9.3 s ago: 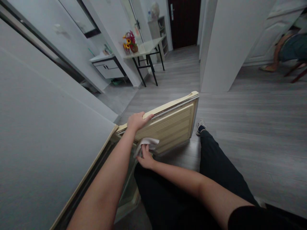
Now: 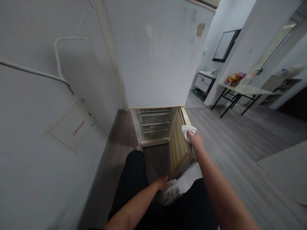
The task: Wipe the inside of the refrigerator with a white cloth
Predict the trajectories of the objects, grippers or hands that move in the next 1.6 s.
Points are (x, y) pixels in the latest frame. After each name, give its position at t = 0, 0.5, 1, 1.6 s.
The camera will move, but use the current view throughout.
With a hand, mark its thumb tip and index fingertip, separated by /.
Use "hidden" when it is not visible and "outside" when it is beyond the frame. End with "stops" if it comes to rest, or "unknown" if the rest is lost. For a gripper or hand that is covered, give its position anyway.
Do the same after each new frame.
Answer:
white cloth: (189, 132) (175, 128) (162, 119) (145, 117)
lower refrigerator door: (182, 147) (170, 139) (156, 134) (153, 126)
left hand: (173, 185)/(169, 180) (166, 168)/(160, 162) unknown
right hand: (187, 131)/(192, 134) (171, 127)/(178, 127) (158, 119)/(158, 117) (146, 119)/(143, 118)

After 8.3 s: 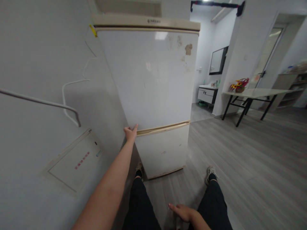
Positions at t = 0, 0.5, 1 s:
left hand: (136, 126)/(130, 127) (134, 125)/(131, 129) (132, 134)/(130, 135)

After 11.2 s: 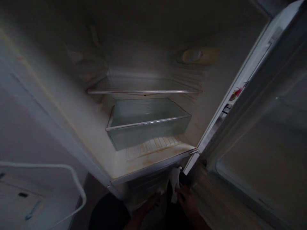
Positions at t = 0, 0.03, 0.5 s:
white cloth: (175, 183) (175, 183) (162, 208)
right hand: (178, 195)/(173, 191) (178, 196)/(173, 194) (159, 229)/(160, 206)

